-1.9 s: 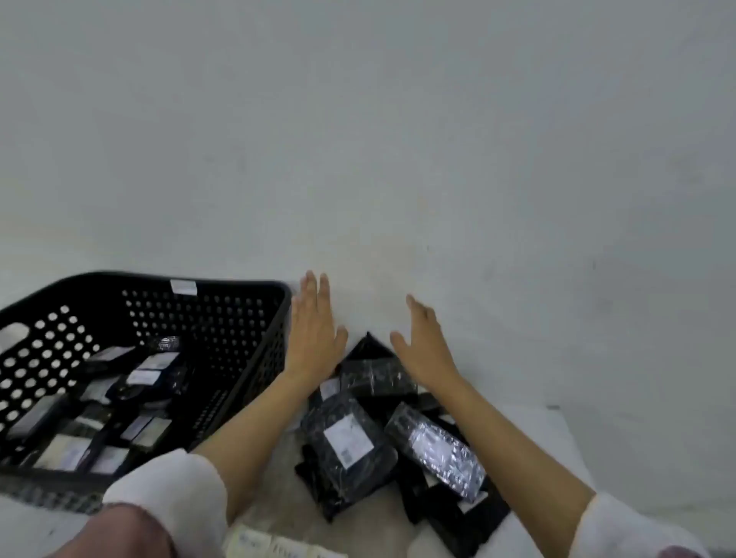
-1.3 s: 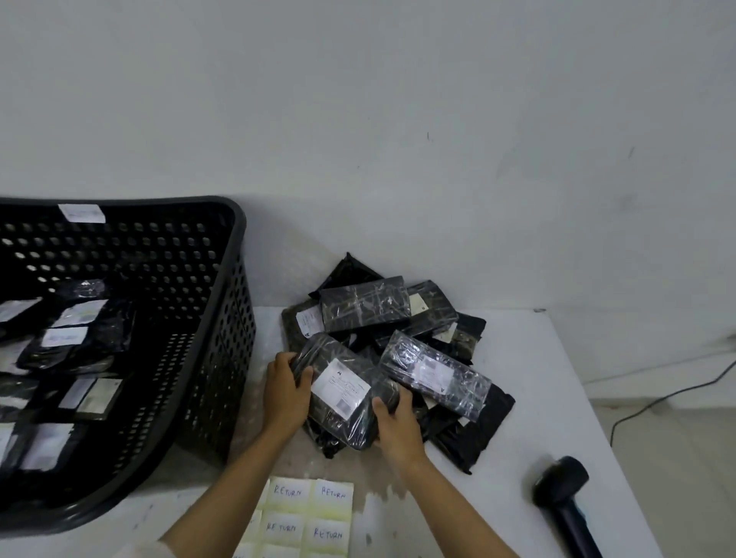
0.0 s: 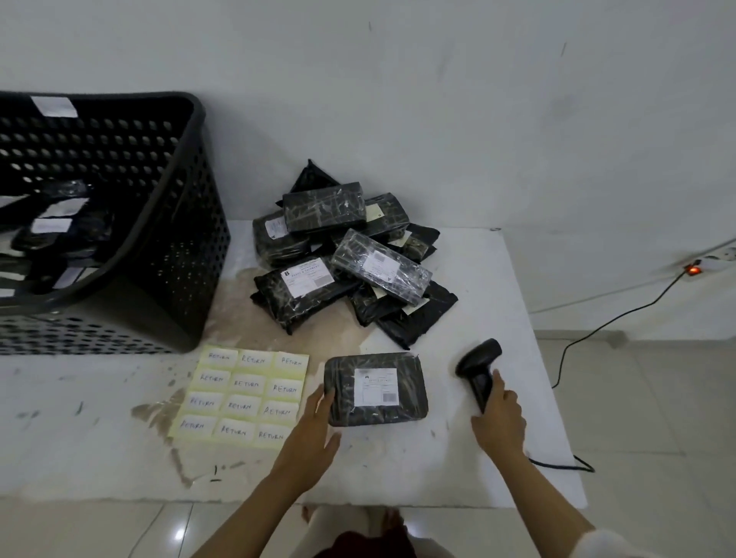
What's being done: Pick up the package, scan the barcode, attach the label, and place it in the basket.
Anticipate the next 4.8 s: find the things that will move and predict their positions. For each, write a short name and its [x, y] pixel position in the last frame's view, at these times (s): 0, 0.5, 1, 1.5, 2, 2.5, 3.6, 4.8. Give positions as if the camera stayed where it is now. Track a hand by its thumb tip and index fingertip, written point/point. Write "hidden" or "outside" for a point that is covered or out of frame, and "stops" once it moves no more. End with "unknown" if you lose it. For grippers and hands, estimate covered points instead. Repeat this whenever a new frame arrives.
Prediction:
black handheld barcode scanner: [482, 377] [456, 373] [457, 386] [470, 402] [469, 399] [471, 386] [452, 374] [458, 387]
left hand: [343, 426]/[331, 380] [334, 422]/[335, 384] [321, 458]/[332, 390] [317, 464]/[330, 392] [318, 466]/[332, 392] [320, 452]/[333, 391] [227, 393]/[231, 360] [235, 400]/[255, 358]
right hand: [476, 419]/[499, 375] [441, 377]/[455, 398] [424, 365]/[436, 410] [432, 384]/[441, 430] [437, 385]/[442, 431] [453, 398]/[464, 403] [449, 363]/[460, 345] [281, 351]/[278, 350]

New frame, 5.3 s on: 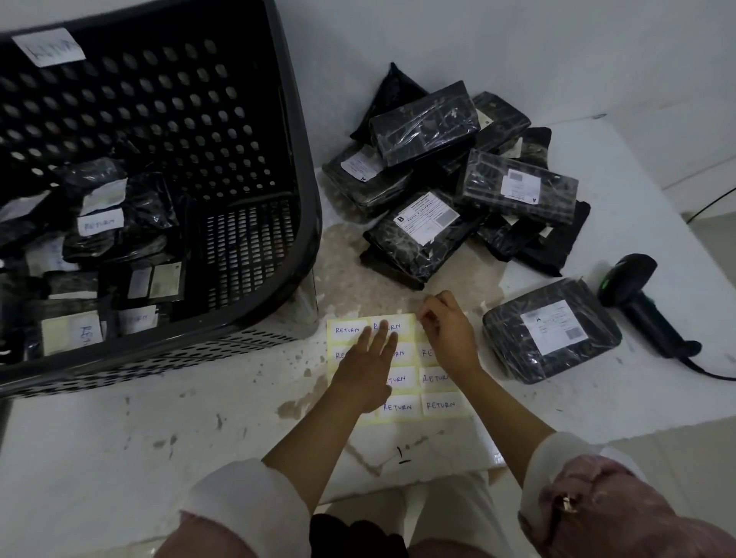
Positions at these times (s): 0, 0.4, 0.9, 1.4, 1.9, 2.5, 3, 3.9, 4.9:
white RETURN sticker: hidden hidden [438, 319] [443, 313] [440, 310] [488, 291] [456, 302] [558, 273] [517, 308]
left hand: [386, 381]/[393, 326] [386, 384]/[393, 328] [385, 389]/[392, 328] [395, 357]/[405, 318] [391, 362]/[398, 323] [432, 307]/[432, 319] [446, 304]/[456, 307] [539, 278]/[536, 268] [495, 309]/[500, 310]
right hand: [424, 316]/[422, 317] [406, 315]/[419, 311] [436, 318]/[441, 303] [446, 318]/[445, 301] [465, 303]/[458, 288] [496, 292]/[495, 276] [544, 306]/[550, 283] [572, 272]/[575, 250] [533, 297]/[523, 280]

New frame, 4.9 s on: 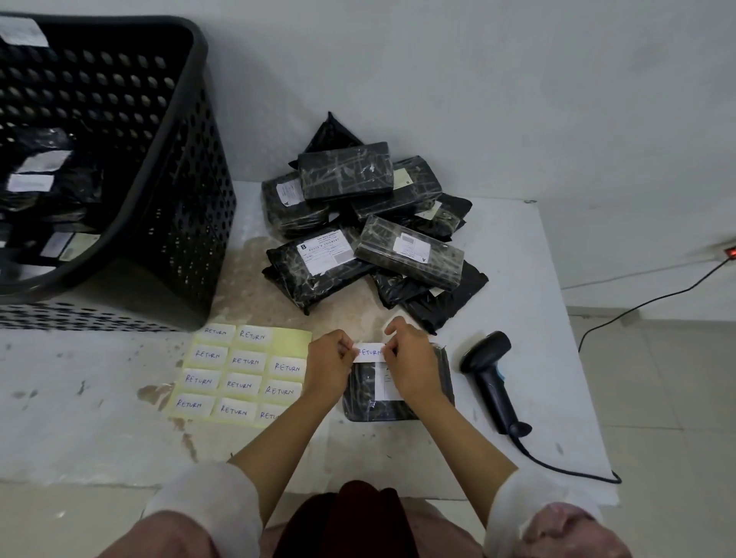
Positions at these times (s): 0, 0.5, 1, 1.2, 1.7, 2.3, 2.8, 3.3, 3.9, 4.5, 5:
black wrapped package with white shipping label: [394, 383] [394, 383] [394, 383] [394, 383] [394, 383] [394, 383] [394, 383] [394, 383] [394, 383] [396, 377] [331, 150]
white RETURN sticker: [369, 352] [369, 352] [366, 353] [368, 353] [372, 356] [372, 356] [372, 356] [372, 356] [372, 356] [371, 349] [277, 83]
left hand: [354, 348]/[354, 350] [355, 350]/[354, 351] [356, 353]/[353, 355] [355, 353]/[352, 354] [358, 357]/[358, 321] [374, 403]/[348, 343] [372, 401]/[353, 331] [371, 403]/[357, 341] [361, 373]/[383, 336] [358, 379]/[351, 372] [245, 128]/[252, 138]
right hand: [392, 346]/[388, 329] [380, 374]/[389, 343] [371, 372]/[384, 335] [374, 376]/[388, 340] [371, 394]/[380, 354] [365, 407]/[392, 348] [366, 407]/[393, 348] [366, 408]/[391, 349] [367, 409]/[391, 349] [420, 380]/[441, 365] [369, 158]/[414, 144]

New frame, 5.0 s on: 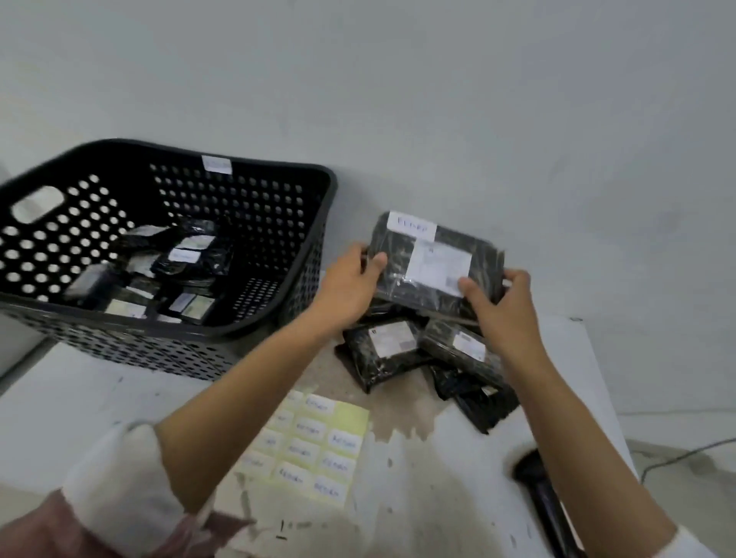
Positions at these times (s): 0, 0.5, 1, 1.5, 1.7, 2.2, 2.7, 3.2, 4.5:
black wrapped package with white shipping label: [435, 267] [253, 174] [262, 233] [267, 266] [269, 269] [272, 270] [267, 274] stops
white RETURN sticker: [412, 225] [241, 146] [253, 227] [260, 255] [263, 257] stops
left hand: [381, 248]/[378, 252] [213, 165]/[223, 179] [259, 245]/[244, 245] [255, 279]/[240, 264] [257, 283]/[245, 260] [258, 288]/[260, 254] [283, 192]/[287, 177] [404, 234]/[405, 210] [364, 286]/[344, 290]
right hand: [461, 275]/[493, 269] [284, 182]/[315, 149] [287, 236]/[299, 212] [287, 276]/[303, 255] [287, 284]/[302, 261] [283, 292]/[298, 264] [289, 191]/[283, 187] [435, 244]/[430, 236] [382, 312]/[385, 295]

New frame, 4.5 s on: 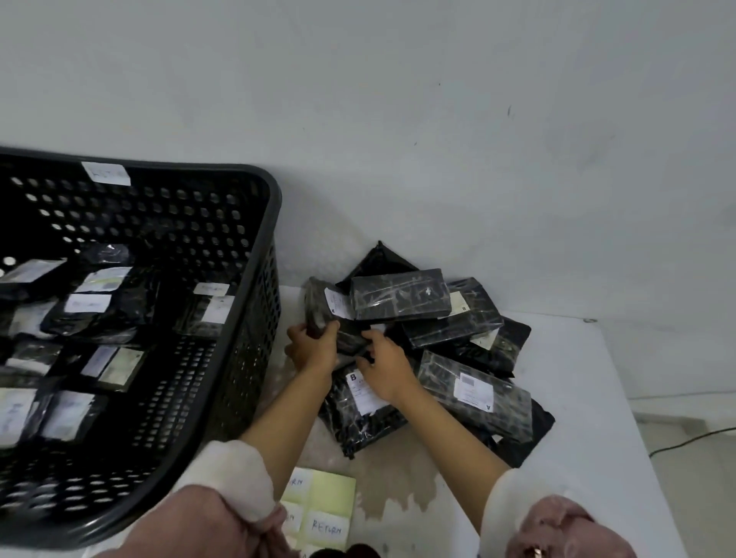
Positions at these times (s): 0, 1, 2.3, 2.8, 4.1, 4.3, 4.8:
black wrapped package with label marked A: [337, 316] [467, 495] [460, 547] stops
left hand: [335, 322]/[310, 325] [418, 476]/[405, 506] outside outside [367, 555]/[380, 526] [323, 531]/[330, 500] outside/[268, 506]
right hand: [361, 358]/[364, 330] outside/[608, 548] outside outside outside outside [321, 532]/[338, 535]

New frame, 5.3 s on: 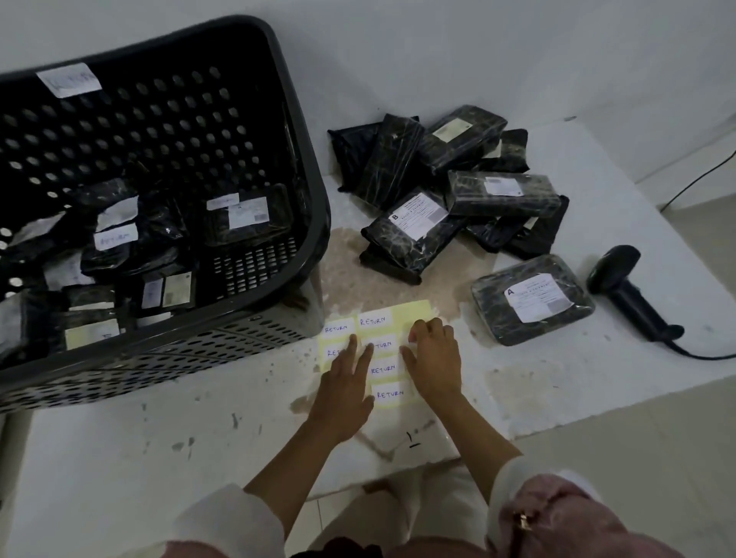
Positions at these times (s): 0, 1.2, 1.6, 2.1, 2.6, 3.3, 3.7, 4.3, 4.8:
white RETURN sticker: hidden [425, 332] [443, 314] [471, 303] [467, 318] [506, 294] [497, 285] stops
left hand: [375, 390]/[369, 340] [396, 389]/[400, 338] [396, 385]/[401, 335] [388, 322]/[397, 324] [466, 324]/[469, 331] [485, 297]/[485, 296] [478, 287]/[483, 287] [477, 286]/[479, 282] [501, 320]/[494, 282]
right hand: [405, 343]/[415, 332] [442, 329]/[442, 317] [464, 310]/[461, 299] [486, 306]/[482, 297] [469, 337]/[474, 324] [520, 285]/[526, 285] [509, 273]/[511, 274] [510, 272]/[516, 264] [521, 308]/[510, 288]

